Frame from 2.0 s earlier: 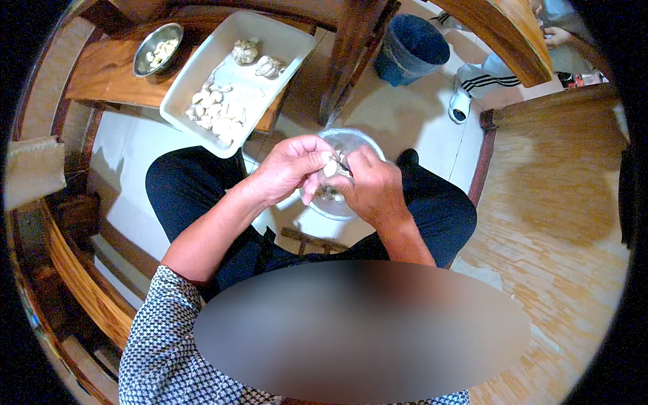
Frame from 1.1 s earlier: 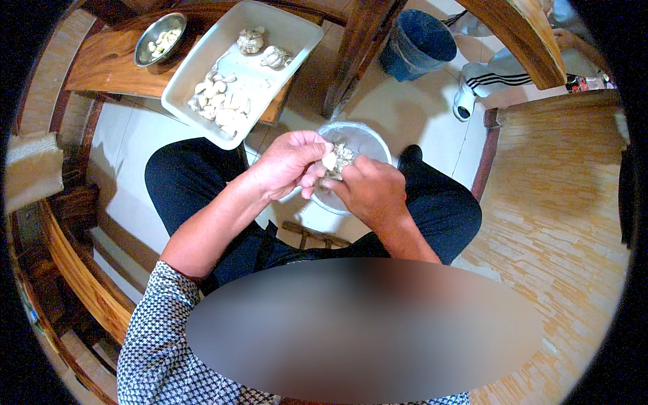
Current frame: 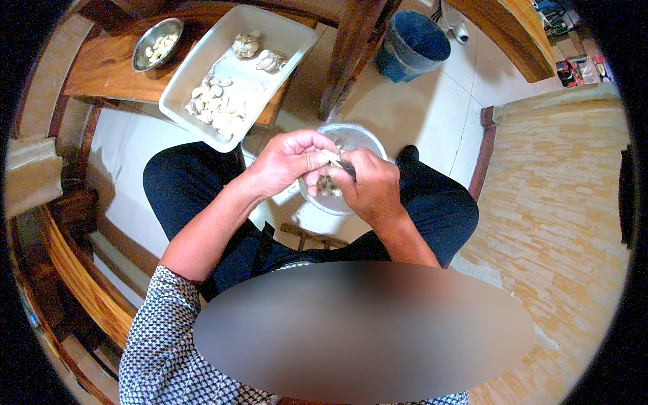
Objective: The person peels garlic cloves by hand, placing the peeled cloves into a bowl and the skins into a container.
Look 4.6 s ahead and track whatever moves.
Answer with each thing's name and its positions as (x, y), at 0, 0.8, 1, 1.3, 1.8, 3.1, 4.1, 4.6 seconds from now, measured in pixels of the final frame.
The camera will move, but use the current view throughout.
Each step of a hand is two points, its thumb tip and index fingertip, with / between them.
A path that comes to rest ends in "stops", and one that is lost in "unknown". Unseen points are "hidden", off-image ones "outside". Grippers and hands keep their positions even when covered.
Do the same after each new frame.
red and black utility knife: (348, 170) (347, 171) (346, 172) (346, 172) (353, 168) (364, 167) hidden hidden
right hand: (328, 173)/(345, 163) (327, 189)/(351, 179) (328, 199)/(352, 184) (325, 183)/(351, 171) (331, 173)/(353, 165) (339, 170)/(356, 157) (325, 174)/(355, 162) (322, 174)/(346, 153)

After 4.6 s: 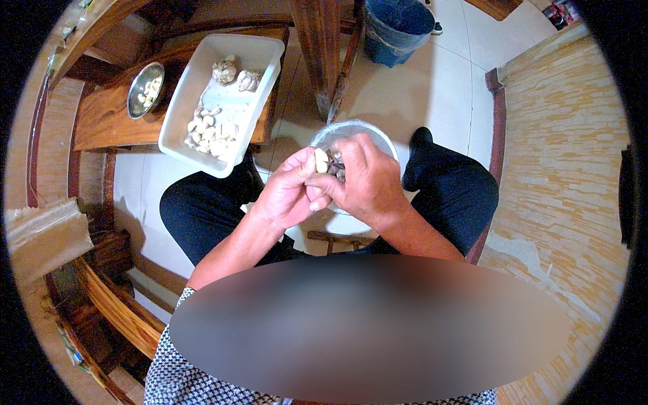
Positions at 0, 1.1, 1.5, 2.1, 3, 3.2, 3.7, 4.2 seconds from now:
garlic clove: (321, 161) (321, 160) (323, 162) (326, 161) (294, 144) (154, 103) hidden hidden
red and black utility knife: hidden hidden hidden (344, 167) (383, 162) (384, 160) (377, 171) (373, 179)
left hand: (309, 152)/(324, 156) (309, 150)/(325, 152) (309, 152)/(322, 155) (313, 156)/(332, 154) (278, 140)/(292, 140) (147, 98)/(159, 102) (176, 96)/(180, 92) (213, 120)/(212, 120)
right hand: (317, 179)/(336, 153) (318, 181)/(344, 164) (318, 180)/(344, 163) (324, 176)/(343, 157) (364, 144)/(367, 140) (366, 146)/(371, 142) (360, 145)/(366, 138) (354, 147)/(355, 136)

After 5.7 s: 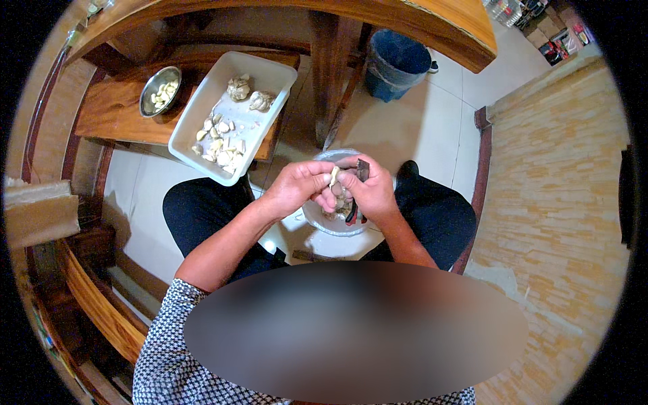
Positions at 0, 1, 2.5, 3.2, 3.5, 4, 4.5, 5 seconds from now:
garlic clove: (334, 175) (328, 172) (327, 172) (329, 176) (324, 178) (344, 226) (338, 229) (335, 208)
red and black utility knife: (357, 192) (356, 212) (354, 201) (353, 191) (353, 206) (357, 194) (355, 194) (339, 169)
left hand: (331, 177)/(343, 172) (324, 174)/(330, 171) (322, 166)/(329, 169) (326, 173)/(332, 173) (325, 176)/(327, 178) (343, 230)/(343, 226) (341, 231)/(339, 230) (338, 208)/(338, 210)
right hand: (340, 175)/(341, 165) (341, 175)/(343, 169) (346, 180)/(345, 170) (335, 189)/(342, 180) (349, 173)/(348, 165) (368, 160)/(359, 162) (382, 152)/(375, 155) (351, 170)/(343, 163)

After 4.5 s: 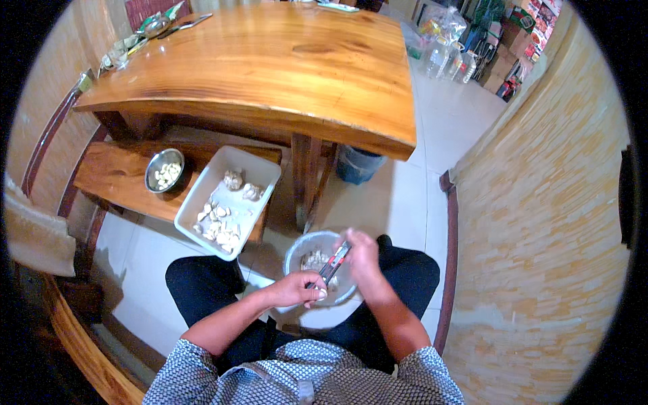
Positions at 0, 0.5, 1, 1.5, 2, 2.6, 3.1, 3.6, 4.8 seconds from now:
garlic clove: (321, 294) (317, 276) (307, 261) (305, 253) (305, 261) (305, 261) (306, 261) (305, 259) (310, 257)
red and black utility knife: (332, 264) (317, 244) (346, 252) (316, 255) (338, 264) (365, 274) hidden hidden (332, 271)
left hand: (323, 295)/(322, 295) (319, 275)/(319, 277) (308, 257)/(311, 259) (303, 252)/(308, 247) (305, 256)/(308, 256) (303, 254)/(305, 256) (302, 253)/(304, 256) (300, 251)/(304, 253) (306, 257)/(308, 254)
right hand: (352, 228)/(347, 231) (327, 244)/(320, 240) (342, 233)/(341, 233) (312, 265)/(320, 253) (305, 273)/(322, 262) (308, 271)/(324, 262) (305, 273)/(323, 265) (308, 272)/(323, 263) (318, 258)/(318, 254)

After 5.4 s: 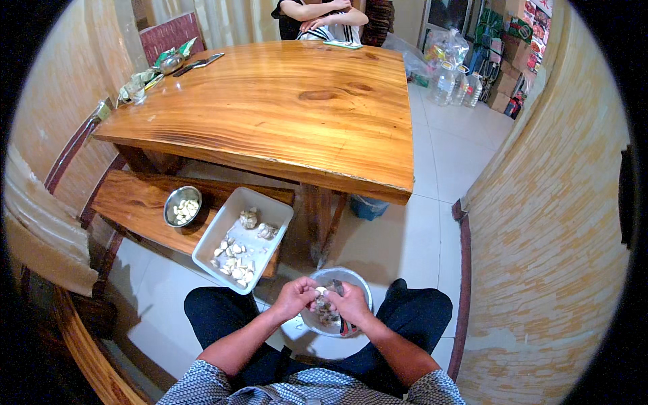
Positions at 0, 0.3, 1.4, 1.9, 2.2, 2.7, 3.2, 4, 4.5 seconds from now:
left hand: (318, 292)/(319, 290) (318, 292)/(318, 290) (319, 294)/(323, 292) (321, 297)/(325, 295) (321, 298)/(326, 296) (323, 301)/(330, 294) (325, 303)/(332, 295) (316, 290)/(331, 292) (323, 294)/(326, 294)

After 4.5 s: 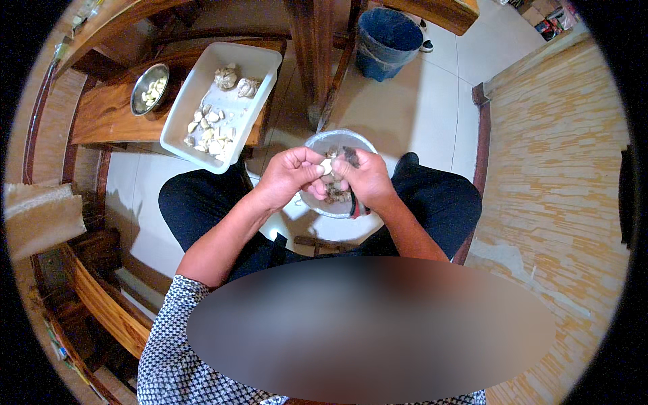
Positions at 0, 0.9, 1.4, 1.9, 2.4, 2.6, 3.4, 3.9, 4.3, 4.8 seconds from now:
red and black utility knife: (354, 184) (337, 168) (394, 189) (396, 191) hidden hidden hidden (347, 177) (348, 190) (345, 179)
left hand: (323, 166)/(326, 165) (313, 162)/(321, 171) (315, 159)/(319, 168) (316, 161)/(333, 155) (314, 160)/(331, 157) (317, 162)/(331, 159) (315, 155)/(327, 155) (322, 166)/(329, 157) stops
right hand: (334, 164)/(334, 164) (320, 183)/(340, 165) (324, 182)/(343, 172) (325, 177)/(344, 169) (319, 179)/(342, 162) (323, 185)/(342, 168) (328, 186)/(344, 175) (331, 169)/(334, 162) stops

